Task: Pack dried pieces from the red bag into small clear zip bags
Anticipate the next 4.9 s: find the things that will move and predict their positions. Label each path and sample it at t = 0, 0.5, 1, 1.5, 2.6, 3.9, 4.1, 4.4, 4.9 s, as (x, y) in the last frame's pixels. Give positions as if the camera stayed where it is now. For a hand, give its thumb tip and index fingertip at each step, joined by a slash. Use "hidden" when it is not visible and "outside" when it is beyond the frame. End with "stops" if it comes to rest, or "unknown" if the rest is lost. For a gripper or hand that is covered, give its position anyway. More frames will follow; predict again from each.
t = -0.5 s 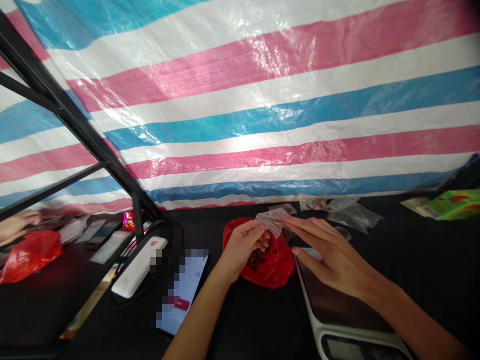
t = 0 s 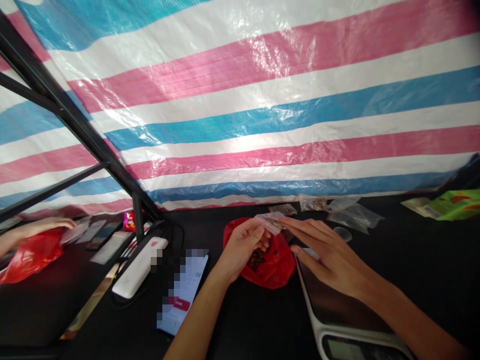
small clear zip bag: (272, 222) (270, 222) (269, 226) (285, 235) (269, 230) (264, 227) stops
left hand: (267, 225)/(270, 232) (258, 219)/(265, 229) (262, 222)/(265, 228) (289, 247)/(290, 251) (255, 222)/(255, 227) (268, 239)/(267, 215) (270, 244)/(269, 217) (268, 241)/(264, 212) (270, 242)/(268, 214)
right hand: (294, 247)/(279, 223) (294, 247)/(277, 225) (294, 248)/(276, 231) (290, 245)/(289, 244) (288, 244)/(277, 226) (294, 247)/(273, 230) (292, 247)/(274, 231) (294, 245)/(274, 227) (294, 246)/(274, 226)

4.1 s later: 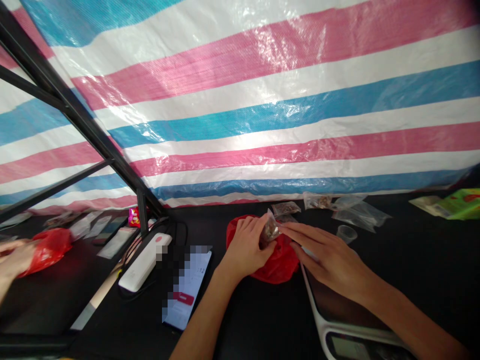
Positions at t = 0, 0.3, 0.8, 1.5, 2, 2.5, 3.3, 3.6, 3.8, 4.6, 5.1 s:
small clear zip bag: (270, 228) (270, 224) (270, 224) (268, 223) (267, 221) (267, 219) (276, 229) (280, 233) (288, 218) (320, 220) (324, 222)
left hand: (273, 242)/(273, 215) (271, 239)/(267, 210) (273, 240)/(272, 212) (269, 236)/(267, 208) (269, 234)/(263, 206) (265, 230)/(263, 204) (267, 238)/(273, 213) (272, 243)/(280, 217) (273, 237)/(275, 211) (262, 230)/(271, 217) (261, 229)/(270, 215)
right hand: (296, 245)/(277, 229) (297, 244)/(278, 226) (297, 244)/(278, 225) (296, 244)/(283, 226) (294, 246)/(304, 256) (320, 247)/(281, 224) (302, 243)/(278, 227) (295, 244)/(283, 229) (309, 224)/(304, 210) (320, 214)/(318, 206) (313, 201)/(314, 201)

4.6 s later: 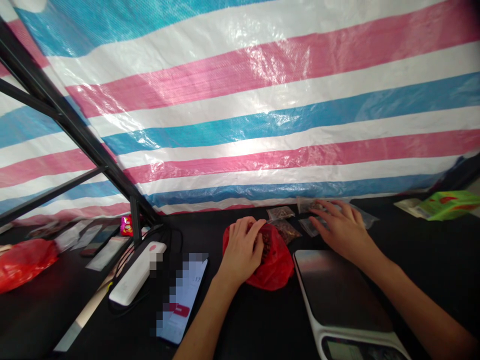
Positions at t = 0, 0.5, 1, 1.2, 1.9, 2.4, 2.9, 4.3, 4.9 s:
small clear zip bag: (308, 205) (305, 199) (274, 227) (276, 232) (281, 236) (276, 236) (267, 231) (260, 224) (265, 228)
left hand: (259, 236)/(267, 222) (258, 235)/(266, 221) (267, 232)/(270, 230) (275, 239)/(275, 238) (289, 250)/(282, 255) (271, 231)/(269, 237) (257, 223)/(254, 223) (261, 232)/(256, 211) (266, 238)/(264, 216)
right hand: (314, 218)/(312, 211) (307, 205)/(308, 205) (294, 237)/(278, 224) (294, 242)/(278, 232) (288, 245)/(284, 243) (290, 245)/(286, 242) (287, 241)/(286, 226) (310, 243)/(280, 220) (293, 241)/(277, 227)

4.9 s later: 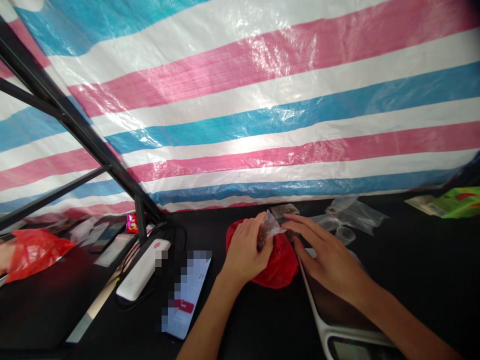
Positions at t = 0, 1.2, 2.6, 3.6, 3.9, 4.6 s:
small clear zip bag: (269, 227) (270, 232) (315, 209) stops
small clear zip bag: hidden hidden (290, 229) (278, 212) (275, 224) (284, 220)
left hand: (270, 237)/(267, 215) (266, 241)/(271, 217) (261, 232)/(270, 221) (252, 218)/(257, 213) (259, 219)/(261, 226) (277, 231)/(275, 232)
right hand: (298, 240)/(281, 226) (294, 243)/(278, 229) (299, 240)/(294, 234) (306, 233)/(293, 211) (302, 244)/(286, 221) (304, 233)/(299, 214)

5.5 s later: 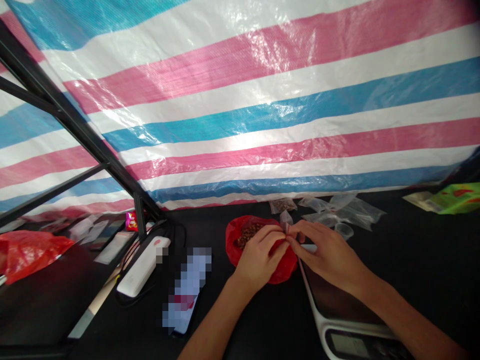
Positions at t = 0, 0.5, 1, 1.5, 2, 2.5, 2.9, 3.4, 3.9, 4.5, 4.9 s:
small clear zip bag: (287, 222) (290, 233) (273, 226) (272, 221) (277, 227) (265, 219) (267, 223) (266, 220) (257, 214) (245, 213) (239, 212)
left hand: (287, 244)/(293, 241) (288, 241)/(288, 240) (261, 219)/(258, 225) (257, 219)/(256, 222) (280, 244)/(276, 216) (273, 234)/(267, 215) (274, 241)/(269, 213) (272, 238)/(268, 211) (266, 227)/(263, 211) (247, 219)/(247, 210) (237, 219)/(239, 217)
right hand: (291, 238)/(286, 239) (289, 237)/(287, 241) (291, 235)/(288, 236) (290, 233)/(291, 232) (290, 235)/(291, 236) (292, 239)/(279, 225) (290, 240)/(272, 221) (292, 244)/(274, 223) (287, 254)/(273, 252) (297, 245)/(287, 244) (295, 245)/(287, 242)

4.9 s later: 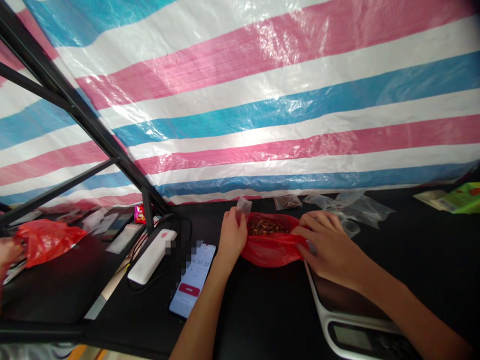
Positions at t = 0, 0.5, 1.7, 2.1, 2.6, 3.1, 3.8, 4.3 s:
red plastic bag of dried pieces: (271, 239) (270, 226) stops
small clear zip bag: (244, 207) (235, 203) (256, 209) (269, 216) (275, 220) (277, 221) (274, 220) (285, 228)
left hand: (242, 214)/(244, 212) (233, 207)/(234, 203) (250, 214)/(251, 206) (262, 221)/(269, 213) (267, 225)/(274, 217) (271, 225)/(272, 210) (268, 222)/(269, 210) (279, 231)/(284, 220)
right hand: (300, 240)/(292, 238) (314, 231)/(297, 232) (301, 227)/(293, 204) (302, 228)/(299, 231) (323, 235)/(290, 224) (303, 227)/(288, 210) (306, 227)/(295, 223) (299, 233)/(287, 221)

